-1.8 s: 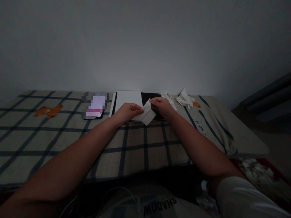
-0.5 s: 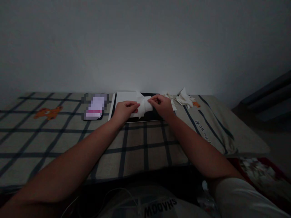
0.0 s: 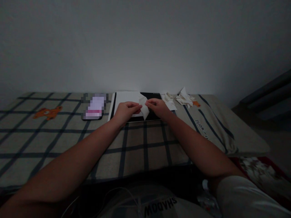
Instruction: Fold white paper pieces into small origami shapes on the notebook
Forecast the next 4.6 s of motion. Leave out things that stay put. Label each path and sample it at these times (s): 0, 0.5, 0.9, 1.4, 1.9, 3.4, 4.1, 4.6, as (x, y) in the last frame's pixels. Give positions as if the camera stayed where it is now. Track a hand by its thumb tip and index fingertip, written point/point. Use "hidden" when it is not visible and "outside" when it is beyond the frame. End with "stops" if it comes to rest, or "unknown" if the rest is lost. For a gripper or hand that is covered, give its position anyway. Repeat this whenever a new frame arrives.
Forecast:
folded white paper: (144, 107) (143, 106) (142, 105) (141, 102) (142, 95) (145, 102) (148, 100) (144, 107)
left hand: (143, 106)/(140, 106) (143, 106)/(140, 107) (141, 104)/(138, 105) (139, 102)/(136, 102) (132, 97)/(136, 101) (141, 106)/(139, 98) (139, 105)/(140, 95) (141, 107)/(141, 106)
right hand: (146, 103)/(146, 106) (145, 104)/(145, 105) (144, 106)/(145, 109) (143, 106)/(145, 108) (147, 103)/(147, 104) (150, 100)/(149, 101) (152, 97)/(151, 99) (147, 104)/(147, 104)

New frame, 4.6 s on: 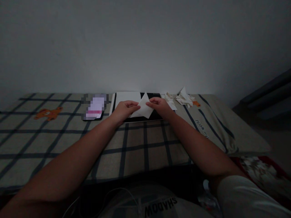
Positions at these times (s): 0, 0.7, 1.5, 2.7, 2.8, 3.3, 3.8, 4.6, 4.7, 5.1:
left hand: (141, 107)/(141, 106) (135, 102)/(135, 103) (136, 104)/(137, 106) (140, 104)/(140, 104) (140, 104)/(140, 104) (143, 106)/(143, 107) (143, 107)/(143, 109) (141, 106)/(142, 108) (142, 106)/(143, 108) (138, 103)/(139, 104)
right hand: (147, 104)/(147, 105) (145, 111)/(144, 101) (146, 112)/(144, 110) (149, 109)/(145, 107) (149, 110)/(144, 106) (148, 105)/(147, 103) (149, 101)/(150, 105) (148, 103)/(150, 106) (149, 102)/(150, 106) (148, 108)/(147, 101)

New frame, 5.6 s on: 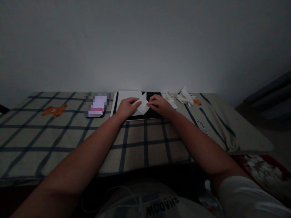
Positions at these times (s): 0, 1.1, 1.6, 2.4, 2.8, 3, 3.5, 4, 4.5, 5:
folded white paper: (143, 104) (145, 106) (145, 106) (145, 110) (146, 110) (147, 110) (146, 109) (146, 110) (145, 111) (146, 112)
left hand: (141, 102)/(141, 101) (142, 107)/(144, 103) (142, 106)/(144, 102) (142, 105)/(144, 105) (143, 109)/(147, 104) (145, 109)/(147, 105) (144, 108)/(146, 105) (144, 109)/(145, 106) (145, 108)/(144, 108) (145, 109)/(144, 110)

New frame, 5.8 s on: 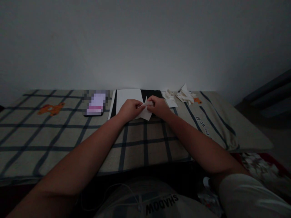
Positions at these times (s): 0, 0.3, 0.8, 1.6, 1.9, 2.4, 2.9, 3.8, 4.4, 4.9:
folded white paper: (145, 111) (146, 110) (145, 105) (142, 99) stops
left hand: (145, 107)/(143, 109) (146, 106)/(145, 109) (141, 102)/(141, 106) (139, 99)/(139, 102) (139, 101)/(140, 100) (141, 103)/(140, 99) (142, 104)/(138, 98) (143, 103)/(140, 100) (141, 102)/(140, 97) (140, 102)/(140, 97)
right hand: (149, 107)/(148, 104) (150, 105)/(148, 103) (149, 100)/(150, 98) (149, 100)/(151, 101) (150, 99)/(149, 100) (150, 99)/(150, 100) (151, 100)/(149, 100) (148, 101)/(147, 102) (146, 105)/(143, 105) (147, 106)/(142, 105)

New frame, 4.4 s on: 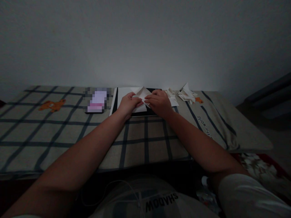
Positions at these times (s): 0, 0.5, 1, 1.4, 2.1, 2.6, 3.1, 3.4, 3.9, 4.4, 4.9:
left hand: (142, 100)/(141, 95) (141, 100)/(142, 96) (143, 100)/(142, 96) (142, 100)/(141, 96) (141, 99)/(139, 94) (140, 97)/(138, 93) (143, 99)/(140, 93) (144, 100)/(142, 95) (145, 101)/(145, 97) (143, 97)/(139, 96) (139, 90)/(133, 83)
right hand: (147, 103)/(145, 103) (148, 104)/(144, 104) (147, 105)/(144, 104) (146, 105)/(143, 105) (146, 104)/(142, 101) (152, 96)/(148, 94) (147, 100)/(145, 96) (146, 101)/(145, 101) (147, 99)/(149, 103) (147, 99)/(148, 104) (150, 99)/(151, 102)

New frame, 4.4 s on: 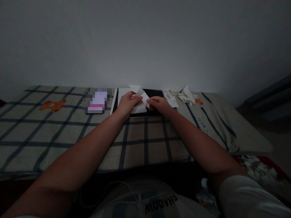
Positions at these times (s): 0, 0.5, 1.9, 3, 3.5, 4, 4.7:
left hand: (144, 98)/(139, 97) (139, 91)/(133, 84) (143, 100)/(143, 97) (141, 100)/(142, 96) (139, 94)/(140, 103) (139, 97)/(136, 106) (140, 98)/(138, 105)
right hand: (147, 100)/(148, 105) (150, 100)/(151, 103) (152, 99)/(154, 104) (152, 98)/(152, 103) (153, 97)/(152, 100) (154, 96)/(153, 102) (151, 98)/(152, 105)

